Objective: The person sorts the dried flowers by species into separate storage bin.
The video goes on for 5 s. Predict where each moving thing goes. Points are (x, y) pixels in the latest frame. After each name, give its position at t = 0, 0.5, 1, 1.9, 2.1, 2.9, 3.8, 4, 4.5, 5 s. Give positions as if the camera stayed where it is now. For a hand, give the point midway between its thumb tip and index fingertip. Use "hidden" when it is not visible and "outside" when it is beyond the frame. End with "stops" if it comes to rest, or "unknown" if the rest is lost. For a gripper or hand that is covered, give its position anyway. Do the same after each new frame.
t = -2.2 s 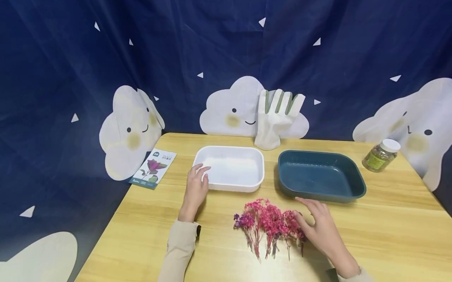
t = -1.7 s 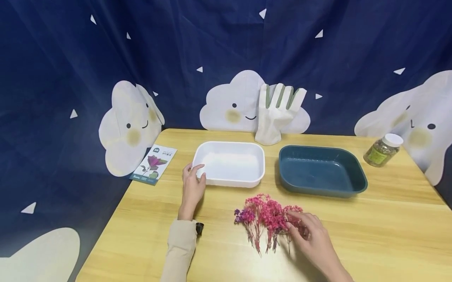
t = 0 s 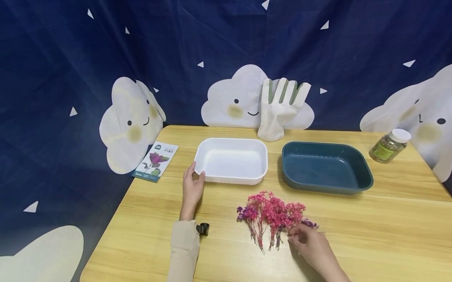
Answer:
small pink dried flower sprig: (294, 216) (296, 215) (299, 199) (284, 174) (281, 167) (262, 150) (244, 145) (242, 146) (228, 160) (223, 161)
right hand: (290, 241) (293, 237) (292, 220) (275, 192) (273, 186) (256, 162) (241, 156) (239, 157) (237, 159) (239, 155)

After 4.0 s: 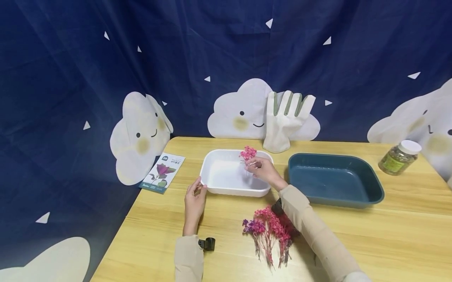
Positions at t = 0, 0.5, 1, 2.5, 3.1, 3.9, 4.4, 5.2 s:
small pink dried flower sprig: (248, 156) (234, 171) (229, 171) stops
large pink dried flower sprig: (266, 225) (266, 225) (266, 225) (266, 225) (266, 225) (266, 221) (266, 222) (272, 217)
right hand: (245, 167) (243, 169) (245, 165) (265, 226) (264, 244) (262, 251) (263, 252) (273, 250)

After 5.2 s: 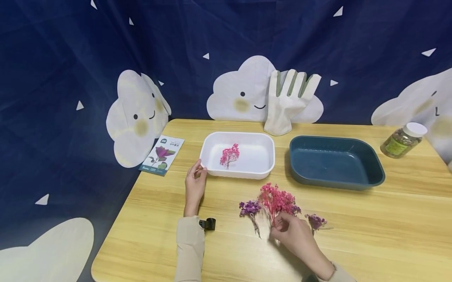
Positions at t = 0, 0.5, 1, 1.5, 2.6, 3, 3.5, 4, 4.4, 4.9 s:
large pink dried flower sprig: (273, 202) (274, 202) (267, 203) (268, 202) (271, 185) (271, 174) (269, 160) (263, 150) (260, 148) (256, 145)
right hand: (273, 233) (271, 231) (268, 227) (272, 230) (271, 213) (270, 202) (267, 185) (262, 173) (258, 167) (253, 161)

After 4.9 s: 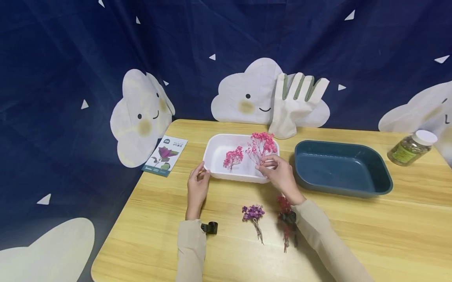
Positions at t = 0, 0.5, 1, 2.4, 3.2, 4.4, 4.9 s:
large pink dried flower sprig: (261, 149) (257, 147) (255, 146) (247, 153) stops
right hand: (258, 165) (253, 162) (252, 161) (253, 163) (261, 181) (283, 223) (287, 234)

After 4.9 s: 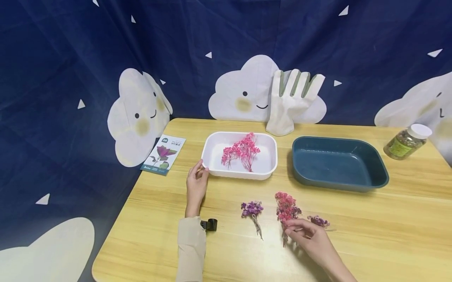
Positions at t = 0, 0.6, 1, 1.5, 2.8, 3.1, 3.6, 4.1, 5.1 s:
pink dried flower sprig: (285, 209) (285, 209) (286, 209) (286, 209) (292, 209) (291, 209) (290, 207) (289, 207) (283, 188)
right hand: (285, 229) (282, 231) (282, 231) (281, 232) (287, 233) (285, 233) (287, 231) (286, 231) (279, 209)

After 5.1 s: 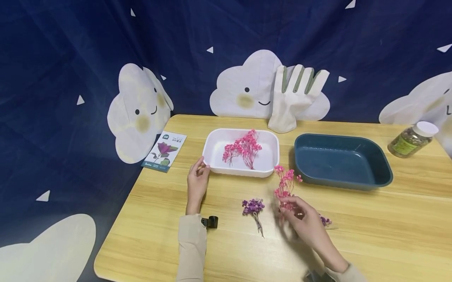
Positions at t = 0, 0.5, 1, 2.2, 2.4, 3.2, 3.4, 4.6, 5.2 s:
pink dried flower sprig: (285, 186) (279, 168) (270, 152) (252, 141) (249, 141) (241, 149) stops
right hand: (281, 207) (273, 188) (267, 172) (251, 155) (249, 154) (248, 152) (251, 153) (328, 166) (378, 172)

